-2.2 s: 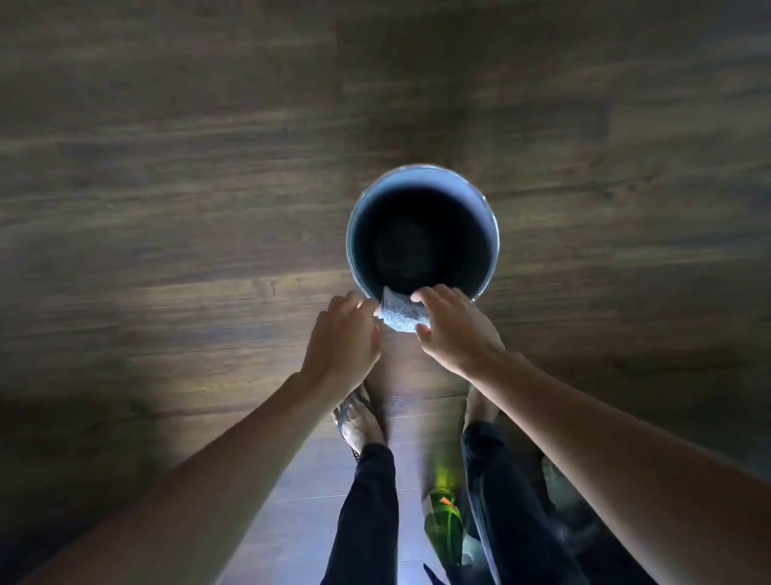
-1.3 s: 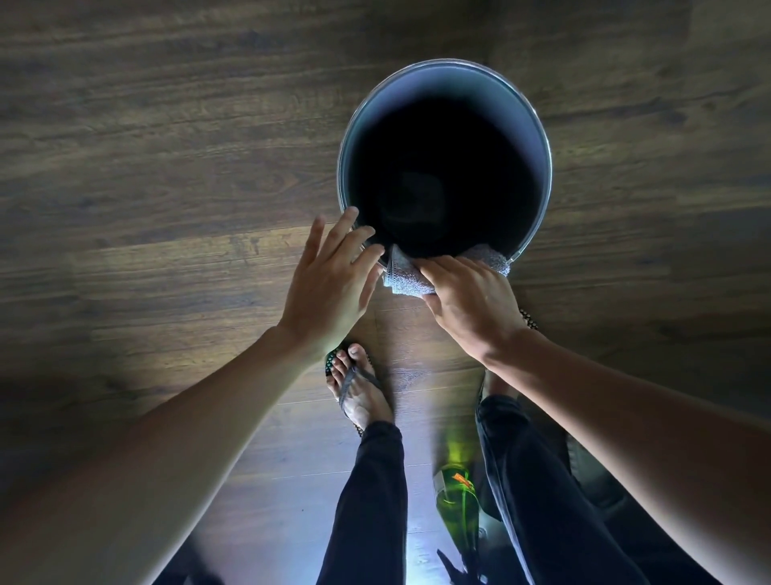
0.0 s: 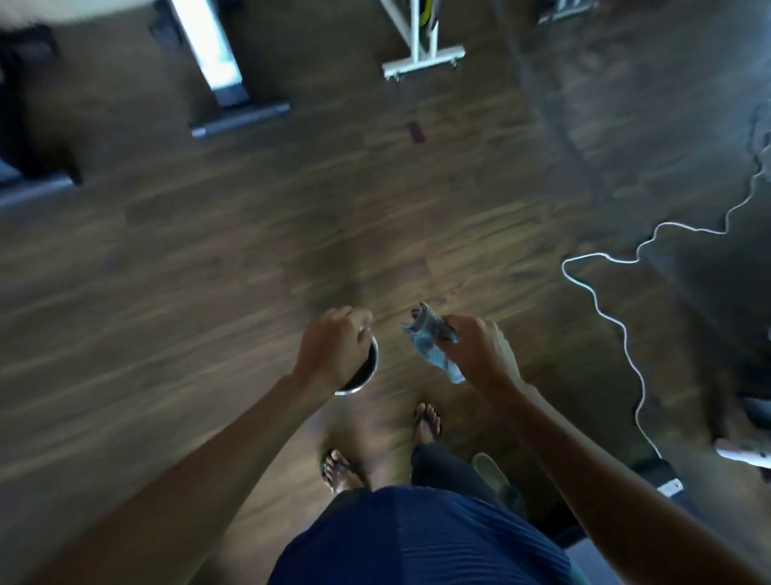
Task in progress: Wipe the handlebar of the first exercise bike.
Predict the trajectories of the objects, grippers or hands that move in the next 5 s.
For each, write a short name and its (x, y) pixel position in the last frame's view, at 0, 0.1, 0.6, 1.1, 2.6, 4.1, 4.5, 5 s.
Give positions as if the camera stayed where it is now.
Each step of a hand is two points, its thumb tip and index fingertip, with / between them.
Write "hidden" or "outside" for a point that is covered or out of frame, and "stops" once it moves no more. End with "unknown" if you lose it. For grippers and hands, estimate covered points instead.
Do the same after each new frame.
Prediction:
gray cleaning rag: (432, 341) (454, 328) (564, 219) (523, 73) outside outside outside outside
left hand: (363, 329)/(368, 322) (394, 308)/(399, 299) (505, 198)/(508, 192) (458, 65)/(462, 59) outside outside outside outside
right hand: (439, 335)/(443, 339) (468, 320)/(471, 324) (572, 212)/(572, 217) (523, 63)/(530, 68) outside outside outside outside

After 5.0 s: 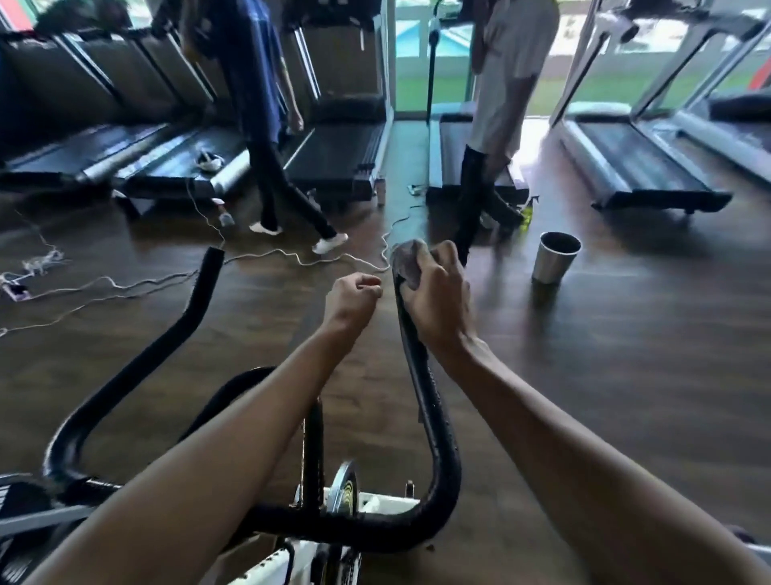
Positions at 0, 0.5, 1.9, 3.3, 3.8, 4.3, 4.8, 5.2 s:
gray cleaning rag: (408, 262) (389, 273) (403, 345) (416, 426) (426, 464) (416, 495) (392, 510) (369, 569)
left hand: (383, 290)/(387, 288) (365, 270)/(391, 282) (399, 287)/(405, 270) (340, 550)/(342, 512) (339, 543)/(339, 508) (318, 551)/(318, 509) (313, 550)/(306, 506) (330, 562)/(326, 506)
right hand: (410, 283)/(416, 243) (379, 295)/(391, 268) (427, 373)/(416, 311) (425, 427)/(411, 399) (436, 477)/(417, 452) (403, 520)/(396, 479) (345, 548)/(337, 484) (346, 532)/(325, 477)

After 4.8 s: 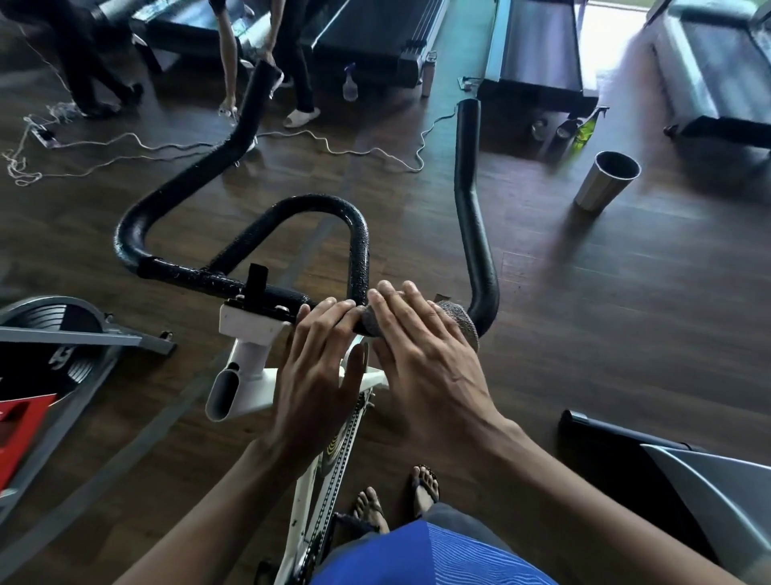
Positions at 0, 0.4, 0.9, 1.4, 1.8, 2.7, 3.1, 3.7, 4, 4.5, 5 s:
gray cleaning rag: (431, 318) (409, 352) (418, 323) (385, 319) (363, 305) (357, 315) (387, 327) (395, 332) (418, 323) (423, 325) (460, 326)
left hand: (356, 339)/(352, 308) (379, 335)/(376, 299) (440, 314)/(401, 291) (373, 318)/(367, 286) (350, 306)/(334, 267) (356, 326)/(335, 286) (379, 342)/(363, 299) (387, 343)/(383, 308) (440, 338)/(425, 300) (357, 340)/(349, 311) (402, 346)/(401, 310)
right hand: (385, 341)/(384, 290) (392, 321)/(377, 277) (458, 291)/(438, 288) (437, 304)/(423, 306) (433, 303)/(421, 306) (432, 296)/(433, 326) (432, 300)/(438, 336) (455, 309)/(439, 303) (483, 320)/(470, 307) (369, 338)/(369, 303) (432, 342)/(431, 312)

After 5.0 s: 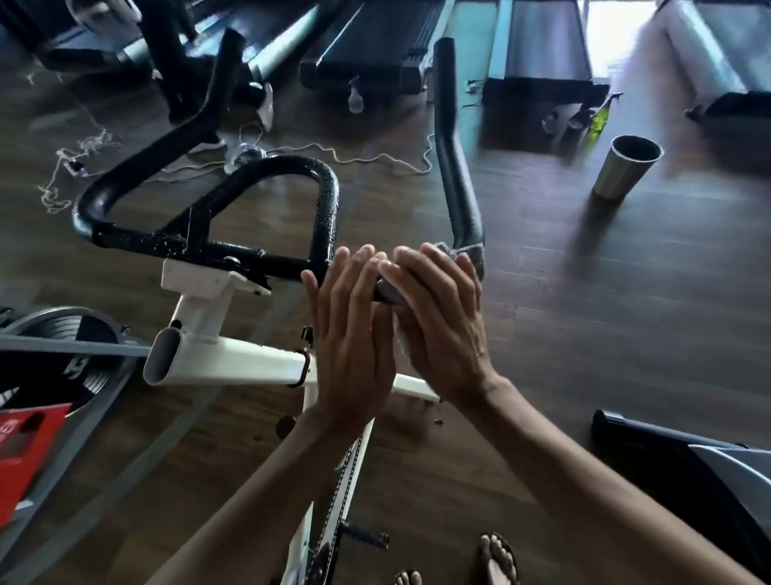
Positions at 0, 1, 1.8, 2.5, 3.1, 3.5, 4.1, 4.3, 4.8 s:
gray cleaning rag: (436, 268) (472, 253) (465, 138) (454, 107) (441, 54) (435, 43) (433, 48) (435, 50) (444, 31)
left hand: (373, 300)/(370, 259) (445, 287)/(419, 257) (471, 238)/(443, 234) (470, 199)/(445, 177) (463, 157)/(429, 164) (457, 158)/(431, 162) (458, 156)/(431, 163) (457, 158)/(430, 163) (459, 127)/(433, 135)
right hand: (405, 291)/(400, 252) (475, 242)/(447, 223) (462, 177)/(436, 173) (464, 144)/(433, 145) (444, 98)/(429, 81) (439, 88)/(427, 68) (443, 96)/(427, 75) (442, 96)/(426, 76) (462, 61)/(446, 68)

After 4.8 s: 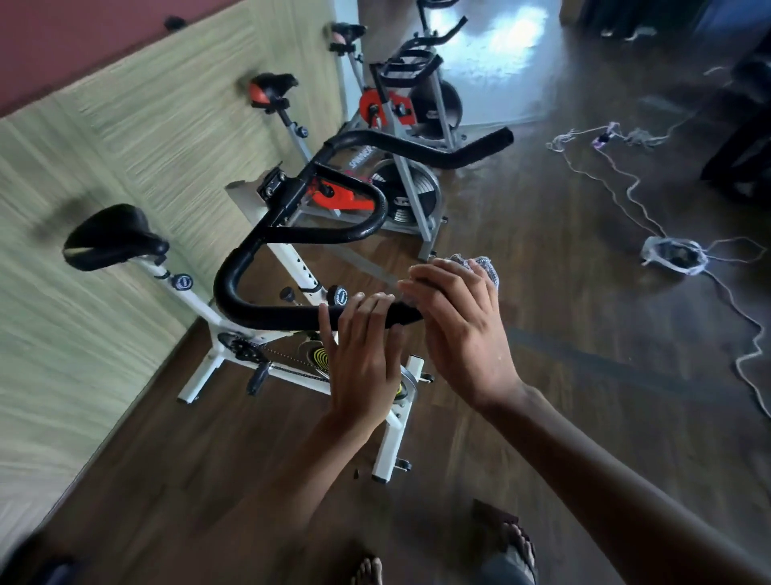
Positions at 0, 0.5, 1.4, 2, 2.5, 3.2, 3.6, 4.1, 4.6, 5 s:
gray cleaning rag: (475, 271) (472, 304) (489, 284) (462, 293) (403, 317) (380, 310) (353, 324) (323, 316) (265, 319) (219, 297)
left hand: (392, 321)/(386, 300) (400, 332)/(384, 308) (436, 317)/(420, 311) (481, 295)/(450, 303) (456, 294)/(433, 293) (442, 300)/(430, 294) (459, 272)/(431, 289) (307, 330)/(282, 319) (239, 329)/(251, 306) (248, 315)/(230, 312)
right hand: (427, 294)/(412, 278) (472, 274)/(444, 264) (456, 264)/(434, 277) (451, 273)/(420, 293) (400, 301)/(371, 319) (376, 300)/(355, 310) (349, 314)/(324, 326) (327, 309)/(294, 320) (273, 307)/(236, 320) (236, 288)/(204, 281)

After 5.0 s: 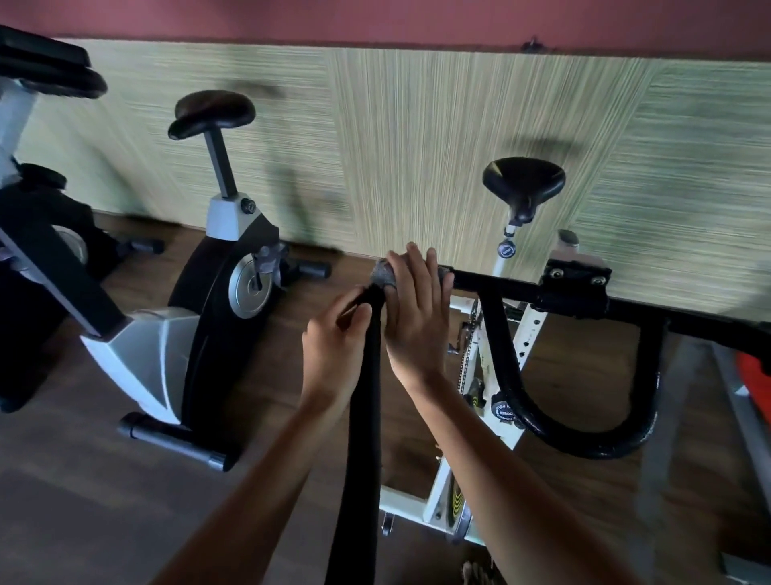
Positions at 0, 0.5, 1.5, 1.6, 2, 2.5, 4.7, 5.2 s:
gray cleaning rag: (388, 274) (421, 264) (421, 493) (409, 576) outside outside hidden hidden
left hand: (364, 304)/(368, 289) (364, 307)/(367, 284) (366, 494)/(379, 510) (355, 556)/(378, 564) outside (329, 576)/(370, 543) (324, 332)/(374, 317) (333, 333)/(370, 341)
right hand: (402, 284)/(400, 256) (430, 275)/(434, 247) (439, 481)/(436, 431) (435, 532)/(434, 478) outside outside unknown

